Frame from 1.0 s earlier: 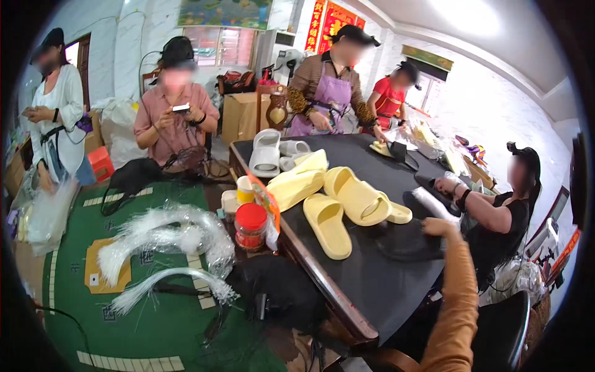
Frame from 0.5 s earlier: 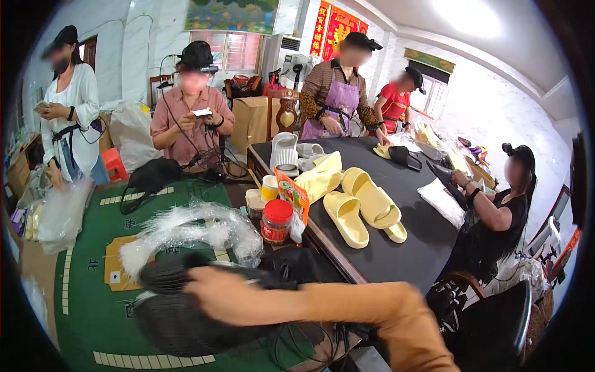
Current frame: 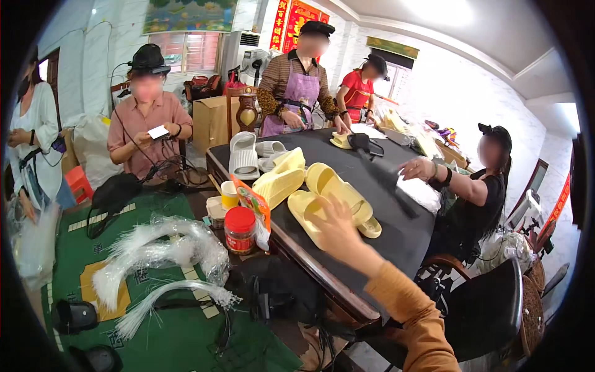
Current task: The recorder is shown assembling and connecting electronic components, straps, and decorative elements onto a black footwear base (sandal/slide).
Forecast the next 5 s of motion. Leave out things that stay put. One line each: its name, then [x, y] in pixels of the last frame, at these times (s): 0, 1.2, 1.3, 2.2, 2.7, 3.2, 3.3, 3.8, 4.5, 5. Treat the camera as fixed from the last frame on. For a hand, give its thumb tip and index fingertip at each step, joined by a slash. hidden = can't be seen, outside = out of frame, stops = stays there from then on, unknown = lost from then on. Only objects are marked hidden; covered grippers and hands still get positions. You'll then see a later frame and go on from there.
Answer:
pair of black slides: [386, 181] [362, 197] [422, 180] hidden outside stops
black wrist camera with strap and cable: hidden hidden hidden hidden [173, 365] outside outside outside outside outside
left hand: outside/[96, 360] outside/[111, 356] outside/[125, 351] unknown
right hand: [317, 232]/[305, 215] [378, 196]/[373, 183] [430, 180]/[425, 177] unknown

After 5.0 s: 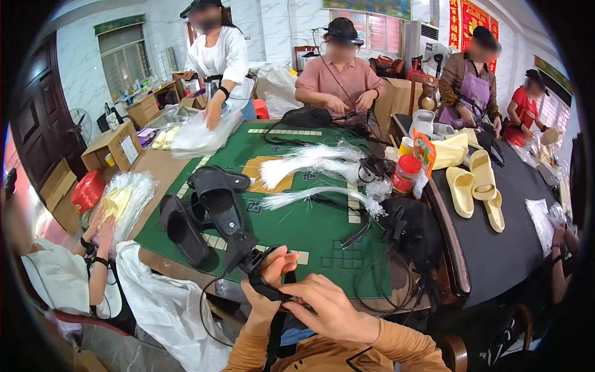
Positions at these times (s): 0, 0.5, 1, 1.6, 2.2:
black wrist camera with strap and cable: [251, 262] [244, 266] [310, 263] [314, 263] [324, 243]
left hand: [282, 278]/[274, 254] [268, 261]/[247, 215] [317, 254]/[326, 225] [320, 257]/[329, 229] [312, 254]/[314, 240]
right hand: [286, 306]/[281, 286] [300, 270]/[286, 254] [336, 263]/[325, 249] [332, 265]/[326, 249] [337, 245]/[335, 235]

